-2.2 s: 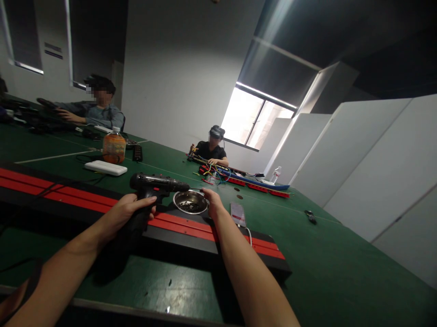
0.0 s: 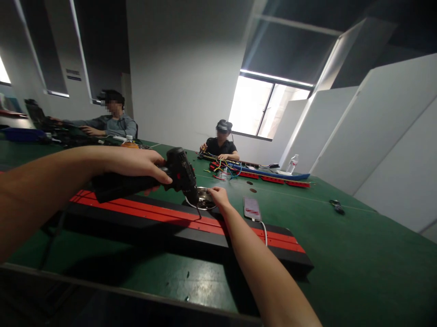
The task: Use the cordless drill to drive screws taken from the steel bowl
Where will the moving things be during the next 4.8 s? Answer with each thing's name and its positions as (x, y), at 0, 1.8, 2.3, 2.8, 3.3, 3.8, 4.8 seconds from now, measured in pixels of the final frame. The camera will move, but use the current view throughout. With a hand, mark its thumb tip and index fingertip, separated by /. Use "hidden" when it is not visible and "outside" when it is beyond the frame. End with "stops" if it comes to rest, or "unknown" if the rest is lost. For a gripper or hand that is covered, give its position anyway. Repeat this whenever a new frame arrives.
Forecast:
black cordless drill: (164, 175) (198, 165) (197, 165) (197, 165) (196, 166) (129, 152) (155, 190)
left hand: (165, 177)/(167, 173) (199, 169)/(198, 165) (199, 169)/(197, 162) (198, 168)/(198, 161) (197, 171)/(199, 164) (139, 172)/(140, 162) (165, 193)/(163, 197)
right hand: (207, 190)/(207, 193) (203, 199)/(211, 195) (197, 206)/(202, 193) (199, 204)/(203, 193) (201, 200)/(203, 195) (207, 197)/(207, 198) (211, 187)/(213, 187)

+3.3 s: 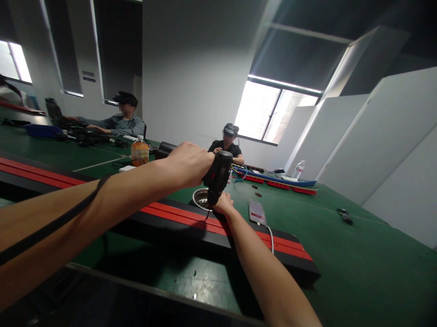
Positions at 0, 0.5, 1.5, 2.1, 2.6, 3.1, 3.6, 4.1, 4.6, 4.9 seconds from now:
black cordless drill: (207, 168) (147, 152) (166, 190) (164, 191) stops
left hand: (208, 173)/(209, 166) (155, 171)/(155, 162) (176, 192)/(172, 196) (174, 194)/(171, 200) (174, 194)/(172, 203) stops
right hand: (207, 201)/(209, 197) (213, 199)/(213, 200) (218, 189)/(219, 189) (220, 183)/(219, 189) stops

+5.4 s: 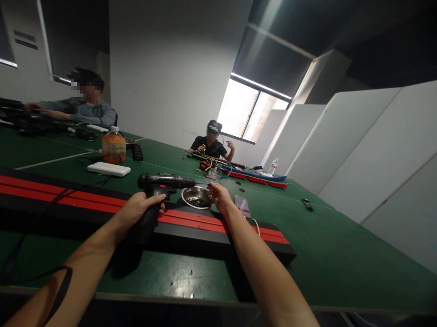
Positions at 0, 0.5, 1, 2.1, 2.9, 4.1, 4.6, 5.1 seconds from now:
black cordless drill: (156, 193) (156, 193) (156, 193) (156, 193) (148, 180) (141, 183) (168, 179) (195, 174)
left hand: (168, 195)/(165, 206) (168, 196)/(165, 206) (168, 195)/(165, 205) (168, 196)/(165, 206) (161, 186)/(151, 195) (154, 189)/(146, 189) unknown
right hand: (210, 183)/(211, 186) (210, 184)/(210, 186) (211, 185)/(212, 185) (210, 184)/(212, 186) (200, 192)/(200, 197) (204, 193)/(204, 195) (205, 202)/(204, 201) (200, 201)/(202, 200)

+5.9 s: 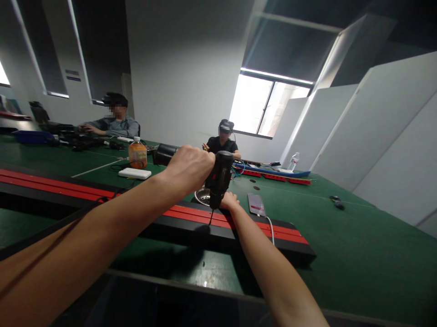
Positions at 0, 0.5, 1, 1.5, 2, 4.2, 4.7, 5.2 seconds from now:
black cordless drill: (208, 168) (182, 182) (171, 183) (172, 193) (173, 195) (175, 175) (191, 171) (206, 168)
left hand: (203, 171)/(206, 167) (181, 191)/(176, 183) (184, 184)/(179, 191) (183, 197)/(180, 204) (184, 197)/(181, 205) (180, 185)/(180, 183) unknown
right hand: (210, 201)/(219, 195) (214, 200)/(218, 201) (216, 192)/(218, 196) (222, 184)/(222, 185) (220, 184)/(221, 187) unknown

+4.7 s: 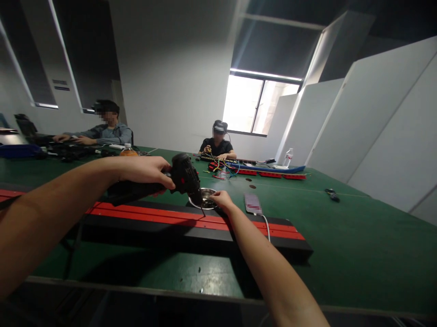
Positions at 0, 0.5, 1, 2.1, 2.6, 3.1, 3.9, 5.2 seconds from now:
black cordless drill: (180, 175) (196, 170) (198, 168) (157, 181) (159, 198) stops

